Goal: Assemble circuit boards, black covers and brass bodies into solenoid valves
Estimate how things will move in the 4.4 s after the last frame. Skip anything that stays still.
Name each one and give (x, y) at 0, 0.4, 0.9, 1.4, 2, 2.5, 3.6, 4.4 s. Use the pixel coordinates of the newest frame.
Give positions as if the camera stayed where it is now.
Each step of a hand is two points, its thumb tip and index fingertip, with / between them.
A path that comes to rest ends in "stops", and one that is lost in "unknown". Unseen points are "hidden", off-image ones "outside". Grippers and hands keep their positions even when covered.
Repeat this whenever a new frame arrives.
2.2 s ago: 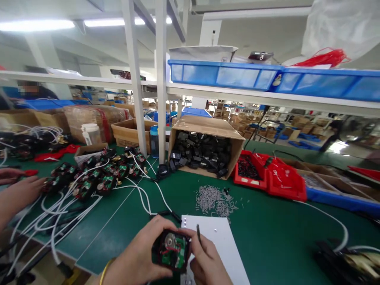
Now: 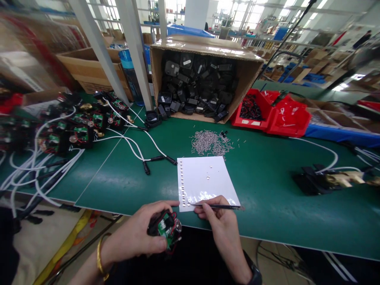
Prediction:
black valve assembly with circuit board, brass body and white cable: (166, 230) (177, 228) (158, 205) (163, 175) (163, 175) (163, 175) (161, 178) (170, 183)
metal tweezers: (216, 207) (217, 207) (221, 201) (224, 188) (222, 199) (226, 204) hidden (201, 182)
left hand: (162, 245)/(176, 223) (180, 254)/(190, 221) (160, 218)/(165, 190) (166, 179)/(162, 171) (190, 196)/(187, 197) (189, 196)/(186, 196) (168, 191)/(163, 169) (177, 198)/(163, 173)
right hand: (203, 201)/(205, 205) (203, 202)/(205, 204) (211, 195)/(212, 198) (216, 184)/(215, 187) (211, 196)/(211, 197) (211, 201)/(211, 201) unknown

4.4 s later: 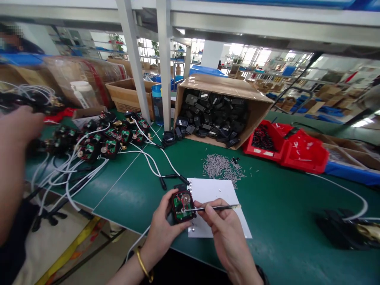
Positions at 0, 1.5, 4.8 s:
right hand: (207, 204)/(208, 208) (200, 201)/(201, 205) unknown

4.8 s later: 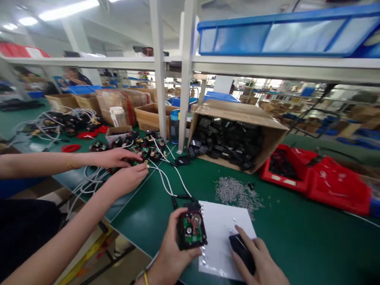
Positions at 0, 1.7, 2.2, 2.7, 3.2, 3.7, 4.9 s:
black valve assembly with circuit board, brass body and white cable: (192, 230) (203, 235) (195, 234) (197, 247) (203, 248) (204, 247) (264, 263)
black plastic cover: hidden (246, 248) (246, 248) (234, 249) (220, 251) (211, 252) (242, 275)
left hand: (201, 249)/(185, 211) (204, 254)/(189, 221) (205, 262)/(190, 218) (215, 279)/(200, 222) (205, 274)/(206, 227) (216, 278)/(213, 228) (169, 218)/(168, 220)

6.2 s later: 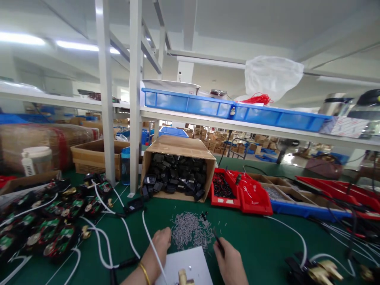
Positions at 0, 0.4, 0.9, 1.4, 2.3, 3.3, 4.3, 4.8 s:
black valve assembly with circuit board, brass body and white cable: (185, 279) (185, 279) (185, 279) outside outside outside outside outside
metal tweezers: (218, 243) (204, 257) (204, 260) (201, 261) outside hidden hidden hidden
left hand: (168, 247)/(172, 247) (151, 270)/(146, 279) (156, 283)/outside outside outside outside (170, 244)/(170, 232) unknown
right hand: (213, 244)/(213, 248) (199, 277)/(199, 271) (192, 266)/(191, 266) (189, 277)/(188, 277) outside outside (212, 259)/(216, 248) (206, 246)/(209, 240)

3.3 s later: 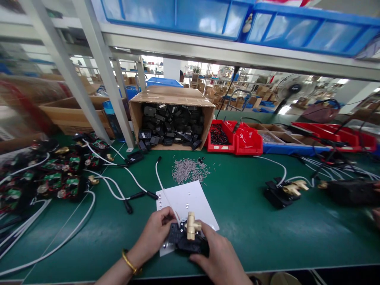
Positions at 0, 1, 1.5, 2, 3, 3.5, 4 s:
black valve assembly with circuit board, brass body and white cable: (190, 235) (201, 223) (201, 223) (201, 223) (191, 230) stops
metal tweezers: hidden hidden hidden (216, 170) (211, 253) hidden hidden
left hand: (175, 221)/(177, 224) (170, 182)/(170, 174) unknown
right hand: (197, 259)/(192, 224) (207, 188)/(210, 181) (202, 180)/(205, 176) (211, 179)/(209, 178) (210, 256)/(205, 259) unknown

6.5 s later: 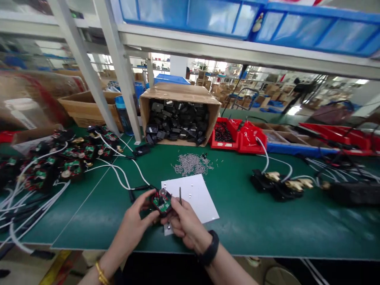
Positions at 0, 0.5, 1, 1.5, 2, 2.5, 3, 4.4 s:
metal tweezers: (180, 198) (196, 209) (197, 214) (202, 202) (208, 223) (197, 195) (196, 195) (190, 207)
white sticker backing sheet: (190, 201) (190, 201) (190, 201) (190, 201) (197, 222) (200, 222) stops
black valve assembly with circuit board, brass body and white cable: (161, 203) (161, 209) (159, 209) (155, 227) (162, 226) (165, 218) (164, 220) (159, 213)
left hand: (159, 211)/(155, 190) (167, 216)/(155, 197) (166, 214)/(152, 198) (156, 241)/(162, 222) (167, 245)/(171, 225) (172, 228)/(175, 215) (171, 227)/(173, 219) (170, 228)/(158, 201)
right hand: (173, 195)/(168, 206) (195, 204)/(193, 204) (198, 206)/(194, 206) (204, 190)/(188, 200) (204, 229)/(197, 211) (186, 192)/(188, 195) (184, 193)/(187, 197) (179, 208)/(183, 208)

